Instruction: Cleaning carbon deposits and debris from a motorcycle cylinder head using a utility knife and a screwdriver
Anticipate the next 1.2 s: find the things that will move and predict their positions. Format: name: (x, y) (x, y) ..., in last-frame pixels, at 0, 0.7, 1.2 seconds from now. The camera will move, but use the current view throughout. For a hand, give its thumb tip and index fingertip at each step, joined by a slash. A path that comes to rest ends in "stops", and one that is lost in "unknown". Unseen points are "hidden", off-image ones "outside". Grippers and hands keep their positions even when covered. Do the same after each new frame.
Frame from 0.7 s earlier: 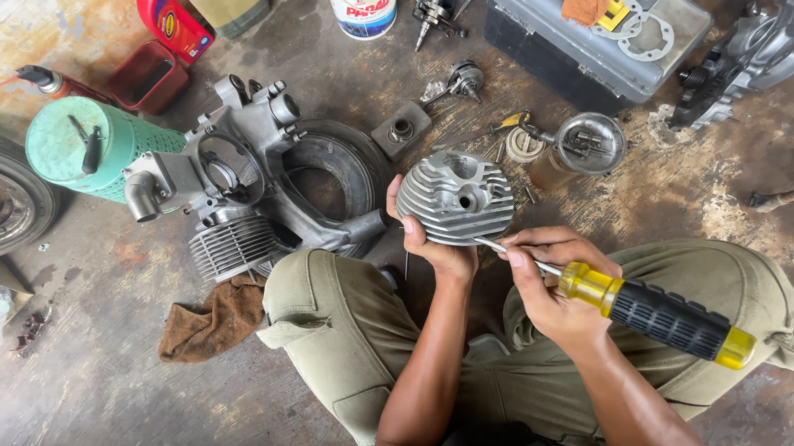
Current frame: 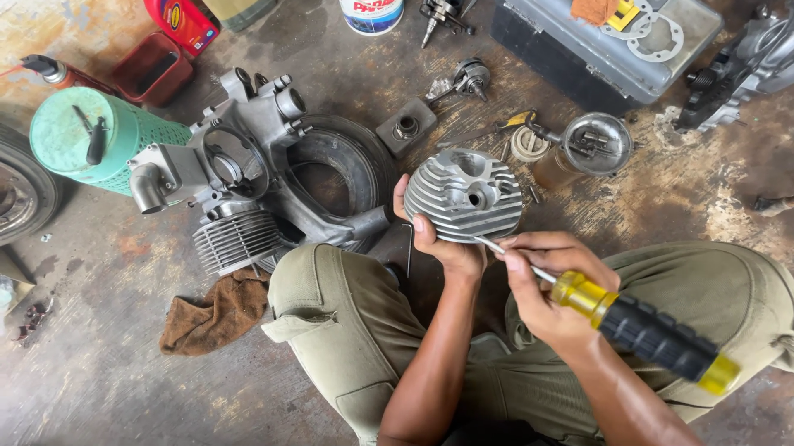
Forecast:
yellow and black flathead screwdriver: (608, 311) (710, 294) (688, 305)
right hand: (507, 256)/(530, 268) (618, 249)/(637, 246) (616, 249)/(619, 241)

